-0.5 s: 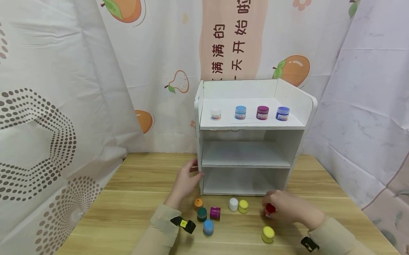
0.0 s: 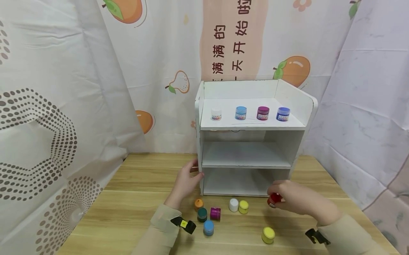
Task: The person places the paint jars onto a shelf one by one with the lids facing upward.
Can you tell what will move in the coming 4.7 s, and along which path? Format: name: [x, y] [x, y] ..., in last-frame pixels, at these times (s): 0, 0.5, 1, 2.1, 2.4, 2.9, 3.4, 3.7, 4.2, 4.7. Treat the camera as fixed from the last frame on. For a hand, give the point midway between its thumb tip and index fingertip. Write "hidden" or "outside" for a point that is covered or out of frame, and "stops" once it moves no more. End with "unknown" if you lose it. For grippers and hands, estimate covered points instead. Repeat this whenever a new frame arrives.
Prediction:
red paint jar: [274, 200] [276, 190] [277, 172] [309, 224] [309, 224] [309, 224] [306, 223] [303, 222] stops
right hand: [276, 207] [279, 197] [280, 177] [319, 208] [317, 217] [317, 225] [317, 224] [314, 223] stops

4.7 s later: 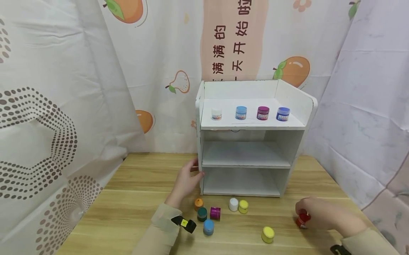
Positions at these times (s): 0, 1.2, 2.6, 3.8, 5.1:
red paint jar: [303, 219] [282, 166] [273, 154] stops
right hand: [312, 224] [286, 170] [282, 153] [270, 179] [273, 238]

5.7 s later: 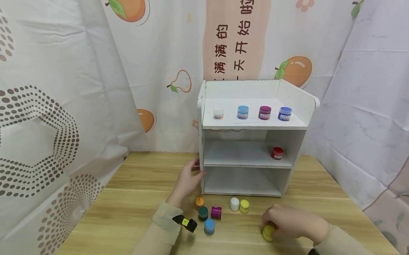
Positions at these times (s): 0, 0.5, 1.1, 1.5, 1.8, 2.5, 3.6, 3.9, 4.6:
yellow paint jar: [268, 232] [265, 229] [265, 228] [265, 228] [265, 228] [265, 227] [258, 179] [257, 166] [258, 151]
right hand: [277, 235] [272, 233] [270, 227] [269, 230] [270, 234] [267, 232] [261, 183] [261, 169] [262, 153]

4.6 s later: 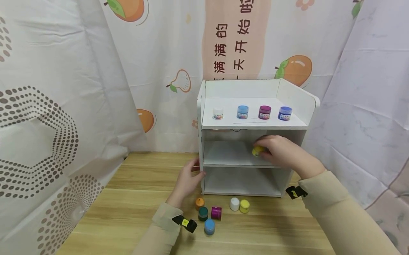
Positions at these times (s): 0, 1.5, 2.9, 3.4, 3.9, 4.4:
right hand: [262, 153] [263, 153] [259, 165] [254, 183] [251, 195] [249, 204]

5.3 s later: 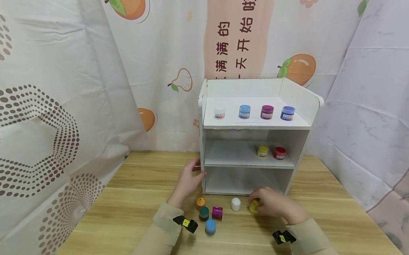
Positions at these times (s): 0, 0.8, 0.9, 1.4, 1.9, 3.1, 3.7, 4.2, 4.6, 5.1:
yellow paint jar: [254, 207] [255, 207] [255, 208] [254, 209] [254, 209] [254, 209] [254, 208] [254, 208] [254, 207] [258, 200]

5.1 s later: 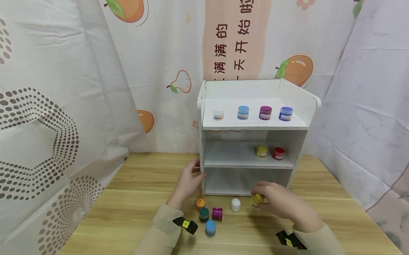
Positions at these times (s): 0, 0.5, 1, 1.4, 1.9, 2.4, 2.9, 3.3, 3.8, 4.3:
yellow paint jar: [258, 200] [253, 195] [250, 167] [245, 154] [244, 149] [243, 150] [243, 151] stops
right hand: [259, 204] [257, 198] [254, 170] [249, 157] [247, 152] [246, 153] [245, 152] [243, 152] [242, 152] [239, 161]

